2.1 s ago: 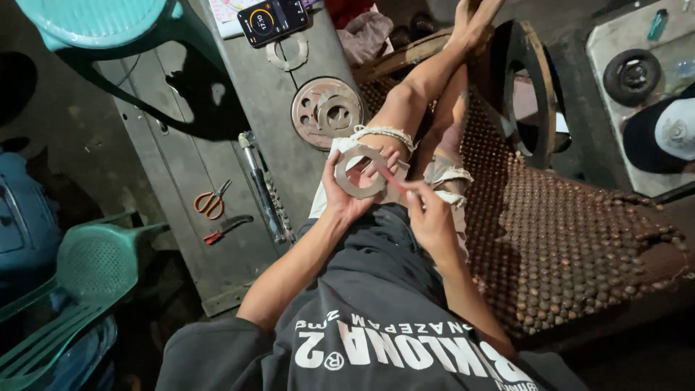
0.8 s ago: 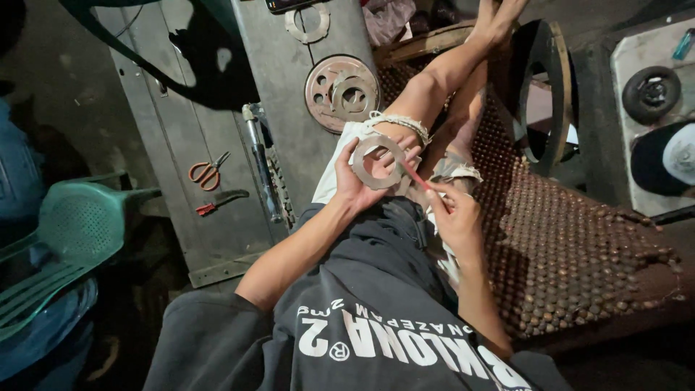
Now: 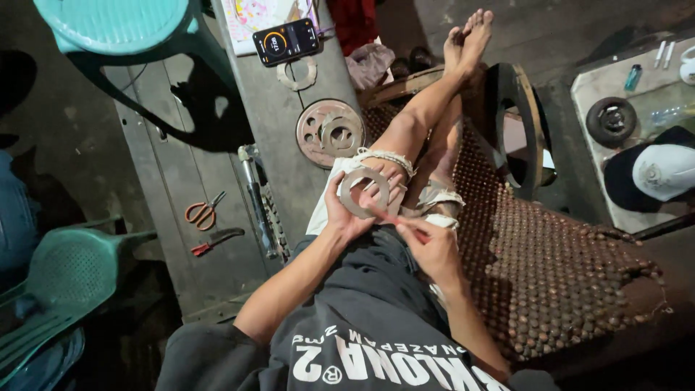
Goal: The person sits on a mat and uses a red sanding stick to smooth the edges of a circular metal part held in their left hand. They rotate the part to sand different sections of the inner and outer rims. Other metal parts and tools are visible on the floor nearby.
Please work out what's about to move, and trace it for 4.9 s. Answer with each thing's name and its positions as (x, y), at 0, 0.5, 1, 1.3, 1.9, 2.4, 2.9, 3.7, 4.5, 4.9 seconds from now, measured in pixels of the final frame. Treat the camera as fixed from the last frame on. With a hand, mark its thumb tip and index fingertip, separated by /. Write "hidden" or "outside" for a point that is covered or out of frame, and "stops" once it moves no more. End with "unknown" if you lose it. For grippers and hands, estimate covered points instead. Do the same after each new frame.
red sanding stick: (392, 219) (389, 224) (397, 215) (398, 215) (394, 217) (393, 219) (403, 210) (361, 218) (399, 208) (406, 199)
right hand: (398, 230)/(399, 223) (392, 234)/(392, 225) (402, 227)/(402, 218) (404, 226)/(403, 215) (400, 227)/(399, 217) (397, 227)/(396, 218) (407, 217)/(407, 212) (372, 224)/(372, 227) (413, 218)/(413, 225) (415, 206)/(417, 213)

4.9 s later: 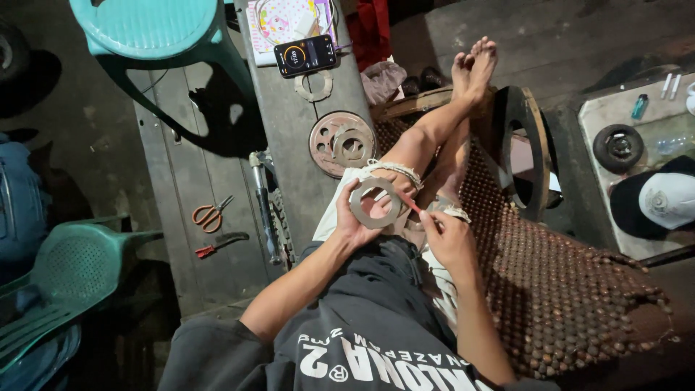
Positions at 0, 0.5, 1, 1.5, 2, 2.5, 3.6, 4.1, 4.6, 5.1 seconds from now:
red sanding stick: (415, 209) (404, 231) (408, 233) (409, 225) (410, 220) (417, 214) (410, 226) (416, 215) (396, 231) (415, 219)
right hand: (424, 215)/(424, 223) (414, 242)/(417, 258) (415, 240)/(415, 247) (416, 235)/(419, 245) (420, 227)/(425, 241) (429, 221)/(430, 220) (415, 233)/(416, 231) (427, 223)/(425, 222) (407, 238)/(406, 237) (427, 230)/(425, 228)

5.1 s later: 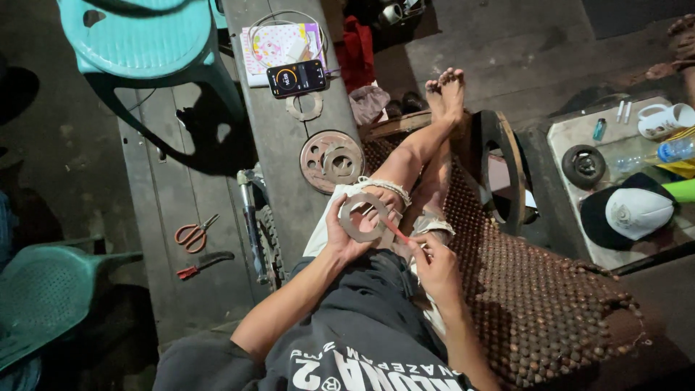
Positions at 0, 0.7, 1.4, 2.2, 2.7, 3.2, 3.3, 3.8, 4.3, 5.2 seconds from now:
red sanding stick: (400, 235) (393, 247) (384, 250) (381, 247) (397, 224) (394, 217) (398, 219) (397, 221) (400, 217) (366, 231)
left hand: (342, 194)/(378, 191) (341, 194)/(379, 190) (341, 193)/(379, 191) (341, 193)/(379, 189) (345, 194)/(383, 191) (347, 193)/(386, 194) (346, 194)/(380, 192) (346, 194)/(377, 195) (347, 197)/(373, 199) (358, 193)/(390, 202)
right hand: (412, 245)/(410, 243) (400, 253)/(397, 251) (393, 258)/(392, 255) (389, 256)/(386, 252) (406, 232)/(404, 231) (400, 224)/(400, 227) (407, 227)/(406, 231) (406, 230)/(407, 234) (408, 225)/(407, 230) (381, 239)/(379, 241)

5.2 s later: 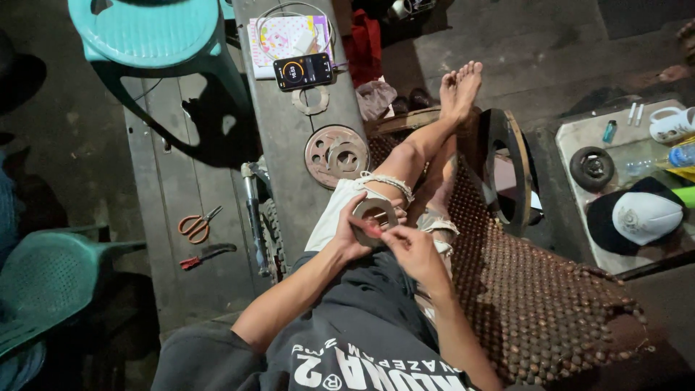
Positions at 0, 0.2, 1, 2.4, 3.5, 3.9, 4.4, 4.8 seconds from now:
flat metal ring: (374, 222) (374, 221) (373, 216) (362, 210) (382, 223) stops
red sanding stick: (370, 228) (374, 231) (383, 228) (389, 236) (396, 219) (382, 233) (400, 216) (379, 229)
left hand: (364, 189)/(395, 200) (365, 188)/(393, 200) (363, 186)/(395, 188) (341, 179)/(377, 184) (370, 183)/(409, 203) (378, 189)/(414, 203) stops
right hand: (385, 237)/(383, 239) (390, 239)/(386, 241) (391, 233)/(389, 237) (403, 246)/(402, 258) (401, 225)/(401, 238) (392, 238)/(392, 247) (412, 227)/(406, 229) (393, 237)/(391, 245)

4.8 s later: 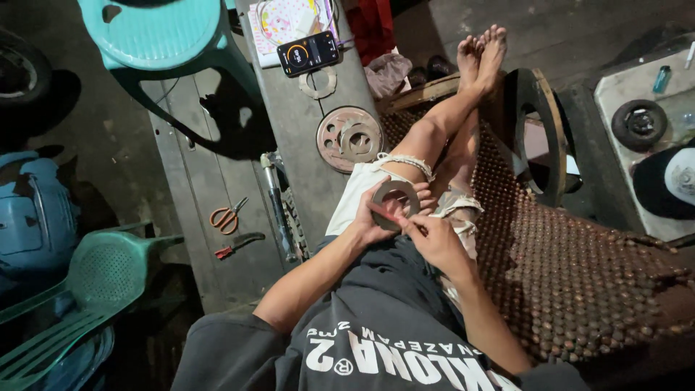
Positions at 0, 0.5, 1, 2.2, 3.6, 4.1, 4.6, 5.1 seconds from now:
red sanding stick: (391, 216) (411, 197) (393, 214) (414, 229) (418, 211) (409, 206) (423, 204) (420, 216)
left hand: (387, 172)/(425, 182) (384, 175)/(419, 182) (380, 171)/(421, 178) (368, 173)/(415, 175) (369, 174)/(409, 172) (363, 174)/(406, 170) stops
right hand: (406, 224)/(404, 231) (422, 207)/(419, 213) (403, 219)/(403, 229) (425, 237)/(428, 254) (429, 221)/(431, 241) (421, 213)/(425, 233) (434, 210)/(440, 231) (429, 221)/(433, 241)

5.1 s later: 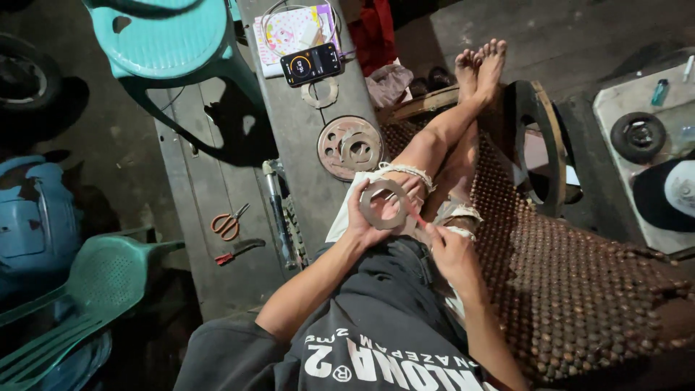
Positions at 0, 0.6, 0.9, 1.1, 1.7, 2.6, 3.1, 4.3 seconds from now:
red sanding stick: (420, 222) (415, 199) (410, 233) (425, 220) (417, 233) (419, 226) (424, 216) (432, 218)
left hand: (364, 177)/(402, 174) (373, 179)/(406, 180) (364, 178)/(403, 175) (367, 179)/(407, 174) (366, 179)/(409, 175) (368, 180)/(409, 177) (367, 180)/(408, 177) (372, 180)/(416, 178)
right hand: (429, 227)/(432, 247) (426, 207)/(429, 227) (424, 245)/(428, 261) (436, 230)/(442, 248) (424, 239)/(425, 249) (431, 234)/(429, 248) (442, 230)/(436, 240) (447, 228)/(445, 242)

